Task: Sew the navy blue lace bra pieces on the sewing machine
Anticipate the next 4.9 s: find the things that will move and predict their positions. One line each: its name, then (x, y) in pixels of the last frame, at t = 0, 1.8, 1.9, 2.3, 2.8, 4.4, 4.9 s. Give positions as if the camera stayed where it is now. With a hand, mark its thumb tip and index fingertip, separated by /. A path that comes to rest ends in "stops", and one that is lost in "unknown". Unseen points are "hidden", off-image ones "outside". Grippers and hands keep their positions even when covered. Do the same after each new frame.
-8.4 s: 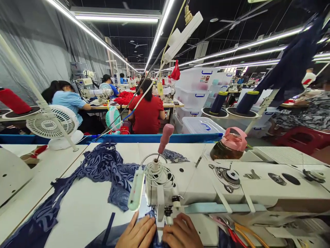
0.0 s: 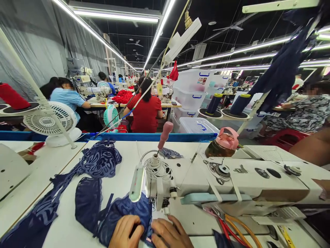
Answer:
navy blue lace bra: (121, 215) (119, 205) (119, 204) (119, 209) stops
left hand: (134, 229)/(142, 227) (136, 219)/(149, 212) (135, 217)/(150, 212) (145, 217)/(149, 215) (146, 217)/(151, 214) (150, 223)/(151, 214) (146, 217)/(150, 208)

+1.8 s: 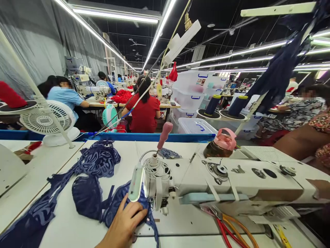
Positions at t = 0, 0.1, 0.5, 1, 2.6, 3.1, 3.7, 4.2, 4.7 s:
navy blue lace bra: (118, 205) (117, 204) (117, 209) (116, 211) (117, 209) (117, 209) (117, 212) (117, 211) (118, 207)
left hand: (134, 219)/(147, 212) (133, 217)/(148, 211) (143, 216)/(147, 215) (145, 216)/(149, 214) (148, 222)/(149, 214) (144, 216)/(149, 208) (139, 223)/(143, 219) (145, 226)/(148, 215) (147, 218)/(150, 211)

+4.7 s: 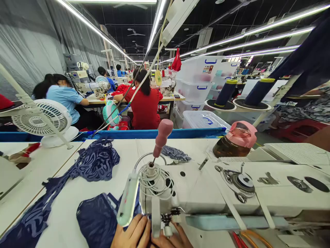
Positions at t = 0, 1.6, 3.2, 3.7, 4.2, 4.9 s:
navy blue lace bra: (112, 220) (120, 217) (114, 217) (114, 215) (114, 215) (126, 221)
left hand: (146, 235)/(151, 223) (106, 226)/(110, 206) (138, 228)/(146, 229) (144, 230)/(151, 226) (144, 226)/(150, 218) (106, 243)/(123, 230)

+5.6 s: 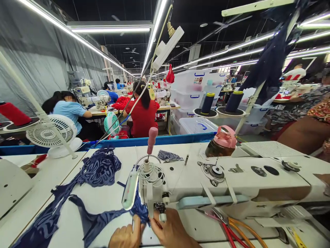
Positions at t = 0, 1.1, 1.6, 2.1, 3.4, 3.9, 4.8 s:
navy blue lace bra: (126, 212) (115, 213) (117, 213) (117, 213) (113, 214) (113, 216) (112, 217)
left hand: (136, 222)/(137, 217) (139, 220)/(147, 216) (145, 223)/(149, 217) (146, 219)/(150, 215) (144, 212)/(149, 216) (145, 214)/(148, 218) (146, 214)/(147, 219)
right hand: (155, 216)/(153, 220) (155, 228)/(148, 222) (153, 230)/(150, 226) (157, 225)/(152, 225) (154, 230)/(147, 220) (161, 224)/(152, 225) (158, 228)/(148, 225)

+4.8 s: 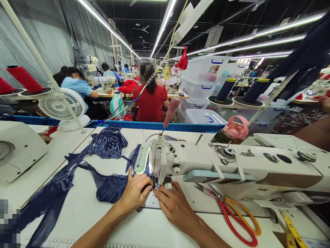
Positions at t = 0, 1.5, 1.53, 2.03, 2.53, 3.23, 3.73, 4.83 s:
navy blue lace bra: (121, 183) (124, 180) (124, 179) (125, 176) (124, 175) (119, 178) (126, 192) (129, 200)
left hand: (151, 184)/(152, 188) (145, 192)/(155, 192) (146, 192)/(155, 191) (147, 186)/(155, 185) (143, 183)/(153, 182) (135, 178)/(133, 183) (138, 202)/(131, 204) (144, 214)/(147, 215)
right hand: (161, 196)/(153, 193) (164, 193)/(155, 187) (164, 193)/(155, 186) (167, 194)/(159, 189) (172, 186)/(165, 180) (173, 185)/(168, 184) unknown

